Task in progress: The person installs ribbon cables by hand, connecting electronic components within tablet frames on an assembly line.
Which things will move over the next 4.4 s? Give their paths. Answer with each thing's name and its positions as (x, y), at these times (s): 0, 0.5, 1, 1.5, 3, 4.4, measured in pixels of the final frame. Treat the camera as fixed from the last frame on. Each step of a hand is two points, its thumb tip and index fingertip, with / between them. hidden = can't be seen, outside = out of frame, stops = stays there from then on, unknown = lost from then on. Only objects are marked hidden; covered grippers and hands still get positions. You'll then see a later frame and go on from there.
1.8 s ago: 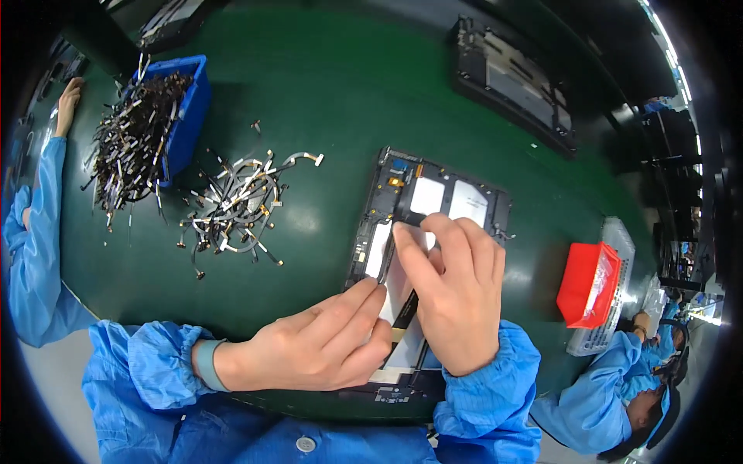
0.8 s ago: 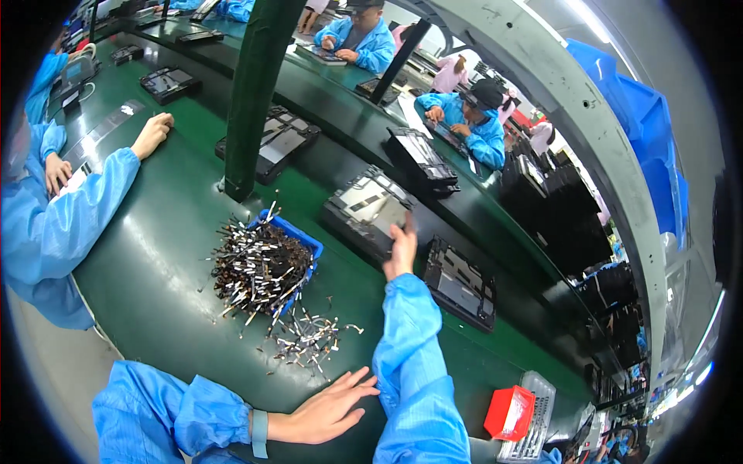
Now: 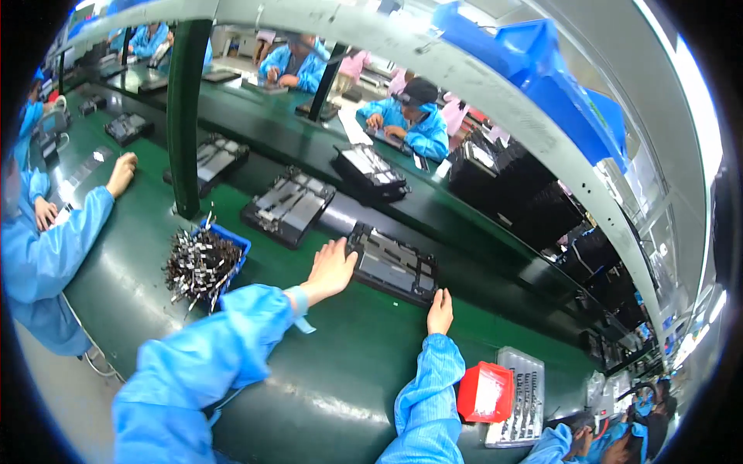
black tablet frame: (392, 264) (389, 288) (368, 342) (347, 382) (335, 381) (335, 381)
thin black ribbon cable: hidden hidden hidden hidden (332, 331) (313, 352)
left hand: (355, 257)/(343, 243) (381, 317)/(391, 312) (327, 354)/(326, 325) (284, 367)/(281, 360) (282, 365)/(292, 333) (299, 364)/(315, 348)
right hand: (437, 290)/(445, 287) (456, 289)/(441, 292) (433, 312)/(439, 303) (392, 348)/(409, 325) (362, 320)/(362, 316) (321, 352)/(322, 343)

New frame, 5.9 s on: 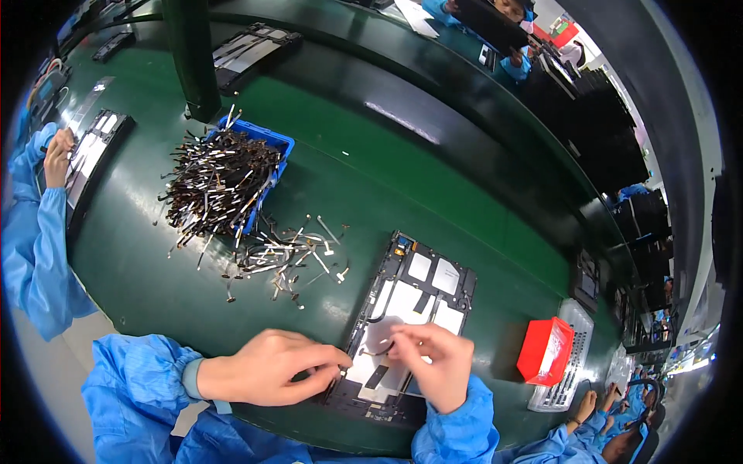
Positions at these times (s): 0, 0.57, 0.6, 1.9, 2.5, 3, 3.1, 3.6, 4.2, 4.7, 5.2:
thin black ribbon cable: (378, 351) (375, 324) (375, 323) (383, 315) (384, 309) (384, 307) (385, 306) (385, 307) (380, 315) (380, 313) (391, 311)
left hand: (330, 372)/(346, 360) (329, 338)/(348, 325) (329, 337)/(348, 324) (366, 362)/(367, 354) (368, 361)/(363, 355) (371, 359)/(363, 354) (370, 359)/(362, 353) (370, 362)/(364, 354) (334, 364)/(344, 346) (331, 343)/(348, 329) (233, 305)/(230, 290)
right hand: (395, 341)/(391, 331) (386, 318)/(385, 308) (386, 317)/(385, 307) (390, 313)/(390, 299) (393, 299)/(396, 291) (395, 292)/(400, 288) (395, 291)/(401, 288) (396, 291)/(402, 289) (395, 336)/(392, 303) (378, 359)/(371, 329) (381, 425)/(410, 388)

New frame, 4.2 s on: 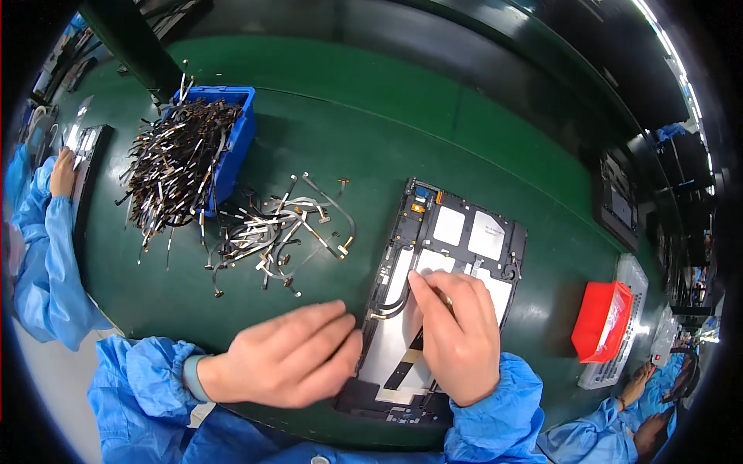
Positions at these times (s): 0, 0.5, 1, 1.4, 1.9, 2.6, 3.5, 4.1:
black tablet frame: (437, 299) (437, 299) (443, 304) (461, 158) (448, 38) stops
thin black ribbon cable: (404, 295) (404, 292) (423, 280) hidden hidden hidden hidden hidden
thin black ribbon cable: hidden hidden hidden hidden (323, 273) (429, 321) (403, 336) (435, 321)
left hand: (347, 363)/(357, 341) (344, 334)/(363, 316) (229, 298)/(220, 283) (219, 292)/(216, 280) (291, 289)/(292, 265) (399, 351)/(423, 334) (401, 355)/(411, 346) (400, 354)/(422, 339)
right hand: (425, 319)/(419, 278) (404, 349)/(394, 313) (414, 414)/(445, 378) (460, 255)/(502, 206) (399, 280)/(393, 237) (437, 320)/(451, 289) (410, 341)/(411, 328) (614, 331)/(615, 323)

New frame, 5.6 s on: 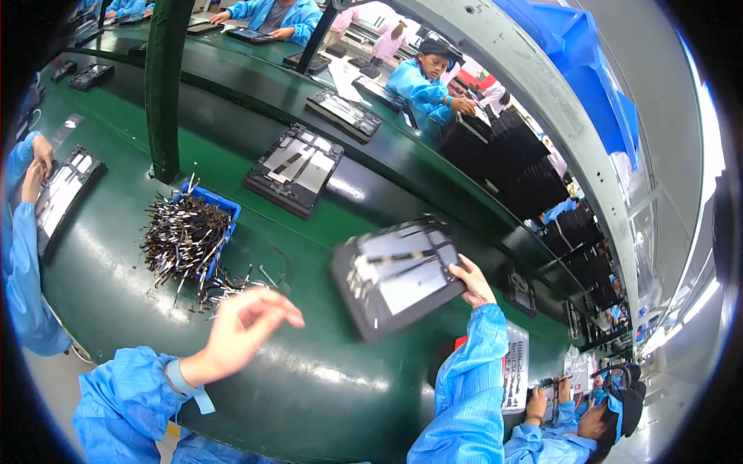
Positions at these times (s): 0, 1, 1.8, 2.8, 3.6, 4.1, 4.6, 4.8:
black tablet frame: (398, 276) (357, 354) (355, 348) stops
left hand: (284, 317)/(294, 314) (324, 330)/(329, 339) (302, 374)/(304, 356) (284, 360)/(304, 353) (338, 396)/(327, 375) stops
right hand: (448, 266)/(448, 254) (412, 330)/(421, 310) (341, 343)/(339, 335) (336, 343)/(335, 337) (342, 336)/(341, 328) (345, 330)/(347, 322) (346, 325)/(350, 319) (347, 343)/(348, 327)

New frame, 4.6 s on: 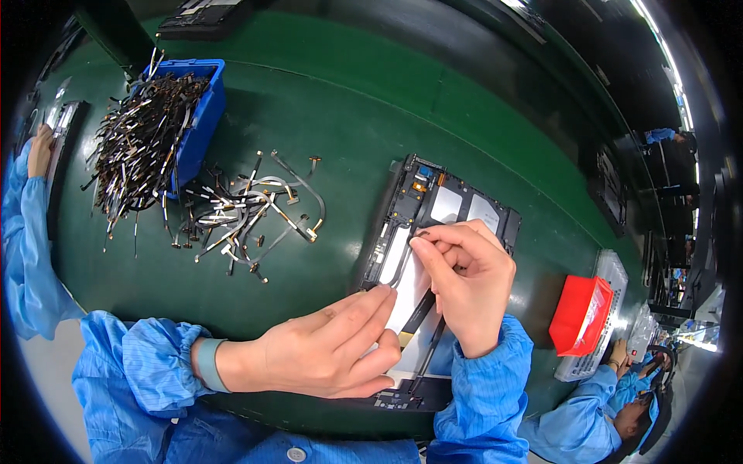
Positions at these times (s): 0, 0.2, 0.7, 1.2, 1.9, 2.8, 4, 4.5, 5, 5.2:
black tablet frame: (432, 284) (432, 284) (432, 284) (429, 284) (455, 74) (350, 14) stops
black tablet frame: (609, 191) (609, 191) (609, 191) (609, 191) (609, 191) (609, 191) (609, 191) (609, 191) (609, 191) (551, 137)
thin black ribbon cable: hidden hidden hidden hidden hidden (434, 265) (422, 304) (430, 277) (437, 281) (432, 274)
left hand: (394, 375)/(368, 337) (394, 376)/(368, 336) (336, 369)/(336, 323) (342, 326)/(358, 297) (318, 233)/(322, 221) (393, 305)/(409, 287) (387, 320)/(422, 298) (378, 308)/(410, 296) (385, 318)/(414, 300) (388, 321)/(415, 301)
right hand: (418, 246)/(426, 236) (417, 278)/(421, 255) (478, 314)/(481, 279) (469, 362)/(495, 328) (500, 107)/(516, 88) (437, 267)/(435, 252) (468, 301)/(470, 290) (588, 318)/(592, 314) (617, 241)/(618, 235) (581, 170)/(595, 177)

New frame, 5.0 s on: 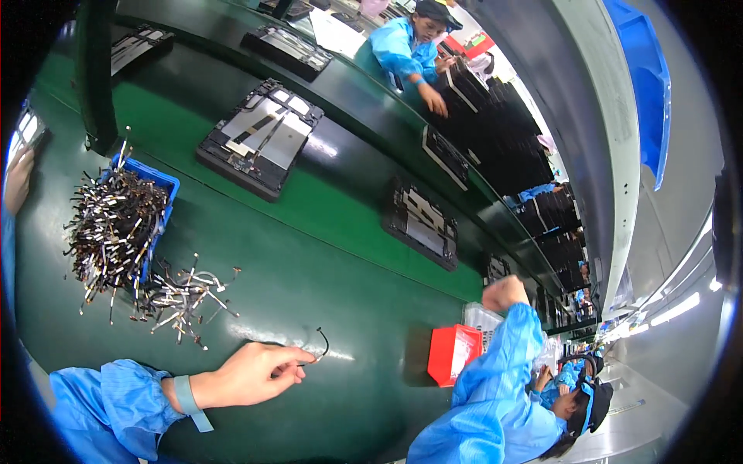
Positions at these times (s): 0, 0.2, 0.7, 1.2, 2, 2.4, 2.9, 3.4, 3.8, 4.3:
black tablet frame: (421, 225) (415, 222) (425, 209) (322, 367) stops
thin black ribbon cable: (325, 345) (321, 340) (319, 343) (283, 366) (305, 415) (287, 376) (288, 375) (289, 374) (290, 373) (294, 367)
left hand: (293, 374)/(311, 359) (295, 377)/(312, 360) (292, 368)/(308, 355) (269, 403)/(277, 402) (279, 445)/(289, 436) (256, 405)/(260, 391) (256, 395)/(263, 380) (257, 404)/(268, 392) (286, 409)/(283, 403) (291, 400)/(286, 396)
right hand: (481, 295)/(483, 290) (443, 248)/(458, 250) (468, 222)/(465, 223) (361, 312)/(358, 287) (306, 412)/(297, 400) (293, 374)/(292, 358) (290, 376)/(291, 353) (289, 376)/(290, 354) (294, 364)/(291, 349) (301, 361)/(294, 352)

